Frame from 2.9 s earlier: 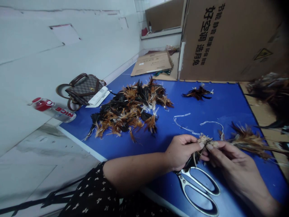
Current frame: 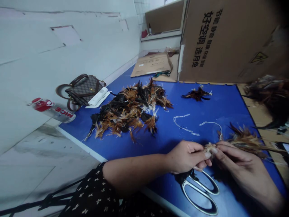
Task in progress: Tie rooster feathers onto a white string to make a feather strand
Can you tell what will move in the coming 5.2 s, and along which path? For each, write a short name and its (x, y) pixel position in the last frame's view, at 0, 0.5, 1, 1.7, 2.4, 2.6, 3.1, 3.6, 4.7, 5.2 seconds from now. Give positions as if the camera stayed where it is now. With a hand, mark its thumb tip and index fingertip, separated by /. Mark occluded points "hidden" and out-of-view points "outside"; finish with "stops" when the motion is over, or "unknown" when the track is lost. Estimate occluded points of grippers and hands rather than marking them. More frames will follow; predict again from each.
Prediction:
small bundle of brown and black rooster feathers: (196, 164) (193, 169) (198, 160) (204, 164) (199, 153) (201, 152) (203, 155) stops
loose bunch of dark rooster feathers: (226, 176) hidden hidden hidden (214, 175) (221, 178) (221, 178) (220, 178) (221, 174) (221, 175)
left hand: (220, 154)/(209, 164) (219, 157)/(207, 166) (212, 146)/(204, 149) (218, 158)/(206, 146) (210, 147)/(203, 145) (210, 147)/(201, 146) (214, 150)/(204, 146) (210, 143)/(199, 152) (205, 140)/(198, 143) (208, 141)/(203, 145)
right hand: (211, 152)/(209, 154) (208, 152)/(205, 150) (207, 150)/(202, 147) (208, 151)/(206, 148) (207, 149)/(206, 156) (207, 149)/(205, 153) (207, 150)/(207, 155) (204, 149)/(205, 157) (207, 147)/(216, 165) (202, 151)/(209, 160)

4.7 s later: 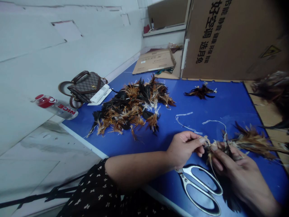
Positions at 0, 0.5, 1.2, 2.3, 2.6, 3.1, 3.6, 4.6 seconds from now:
small bundle of brown and black rooster feathers: (208, 153) (207, 154) (203, 157) (208, 153) (211, 159) (208, 161) (208, 157) (207, 156)
loose bunch of dark rooster feathers: (225, 175) (225, 176) (226, 177) (227, 175) (228, 175) (228, 172) (229, 168) (228, 169)
left hand: (210, 139)/(202, 142) (213, 141)/(207, 145) (214, 142)/(204, 147) (213, 141)/(206, 148) (220, 150)/(211, 156) (219, 151)/(208, 157) (215, 143)/(207, 149) (217, 146)/(212, 150)
right hand: (210, 147)/(219, 165) (206, 150)/(212, 160) (212, 150)/(212, 161) (213, 147)/(210, 143) (213, 150)/(211, 148) (210, 152)/(207, 147) (223, 144)/(217, 154) (210, 150)/(208, 165)

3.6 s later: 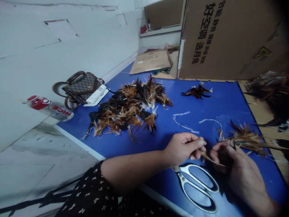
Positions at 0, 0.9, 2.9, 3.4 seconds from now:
loose bunch of dark rooster feathers: (225, 166) (223, 166) (234, 152) (223, 153)
left hand: (211, 141)/(204, 148) (213, 144)/(208, 148) (199, 129)/(195, 135) (204, 135)/(200, 140)
right hand: (219, 142)/(213, 153) (206, 148)/(204, 163) (227, 144)/(230, 147) (216, 144)/(216, 143)

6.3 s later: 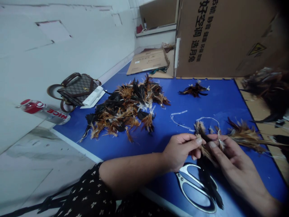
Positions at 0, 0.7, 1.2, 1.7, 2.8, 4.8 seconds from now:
small bundle of brown and black rooster feathers: (205, 148) (203, 151) (203, 152) (202, 150) (179, 123) (193, 159)
left hand: (205, 140)/(203, 145) (205, 137)/(201, 144) (211, 142)/(203, 148) (207, 138)/(202, 147) (173, 108)/(176, 111) (209, 140)/(205, 148)
right hand: (208, 145)/(206, 137) (202, 148)/(201, 151) (200, 151)/(201, 152) (206, 146)/(204, 156) (201, 156)/(210, 167) (211, 148)/(211, 144)

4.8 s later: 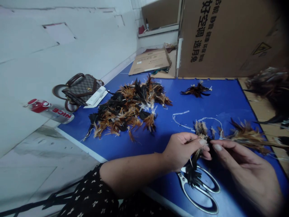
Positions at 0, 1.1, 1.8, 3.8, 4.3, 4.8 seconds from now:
small bundle of brown and black rooster feathers: (195, 160) (197, 163) (204, 164) (200, 141) (200, 143) (192, 155)
left hand: (212, 140)/(207, 148) (218, 152)/(212, 161) (229, 156)/(222, 167) (207, 128)/(204, 132) (207, 128)/(204, 134) (216, 139)/(207, 147)
right hand: (213, 148)/(214, 145) (214, 156)/(207, 142) (219, 153)/(216, 151) (206, 155)/(204, 159) (204, 156)/(200, 165) unknown

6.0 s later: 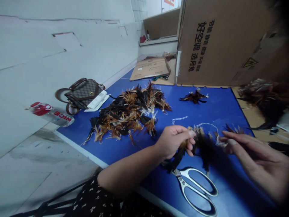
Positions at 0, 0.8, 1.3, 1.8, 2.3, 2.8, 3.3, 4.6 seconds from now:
small bundle of brown and black rooster feathers: (182, 148) (178, 124) (185, 129) (185, 131) (198, 149) (182, 131) (188, 145) (176, 141)
white string: (210, 124) (207, 121) (188, 130) (190, 134) (196, 143) (186, 133) (190, 140) (186, 132)
left hand: (200, 133)/(193, 139) (187, 121)/(184, 126) (192, 125)/(188, 131) (192, 130)/(187, 137) (209, 154)/(194, 158) (190, 131)/(184, 135) (193, 146)/(189, 150) (190, 127)/(188, 130)

